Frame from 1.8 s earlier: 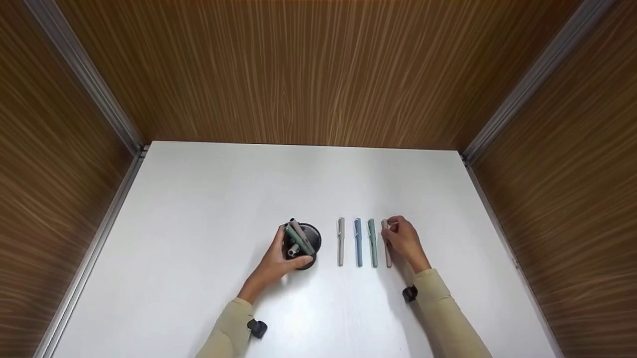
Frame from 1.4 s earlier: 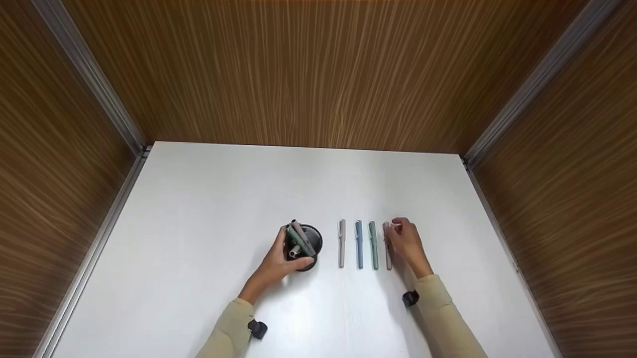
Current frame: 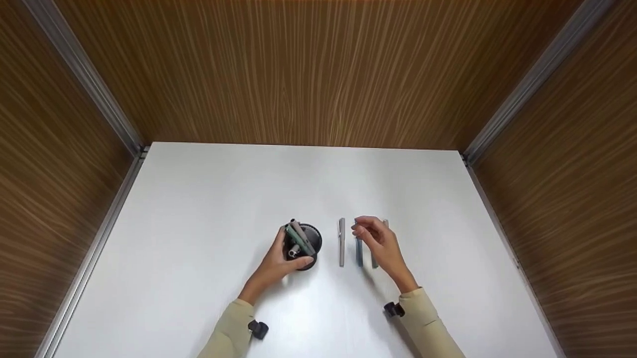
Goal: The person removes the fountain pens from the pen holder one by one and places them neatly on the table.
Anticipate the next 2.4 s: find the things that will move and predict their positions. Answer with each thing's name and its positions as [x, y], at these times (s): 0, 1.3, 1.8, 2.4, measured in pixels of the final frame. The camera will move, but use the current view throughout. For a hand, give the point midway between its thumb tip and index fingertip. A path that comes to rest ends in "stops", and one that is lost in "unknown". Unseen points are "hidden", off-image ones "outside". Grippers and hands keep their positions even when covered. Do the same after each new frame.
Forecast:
right hand: [362, 223] [314, 238] [302, 244] [297, 248]

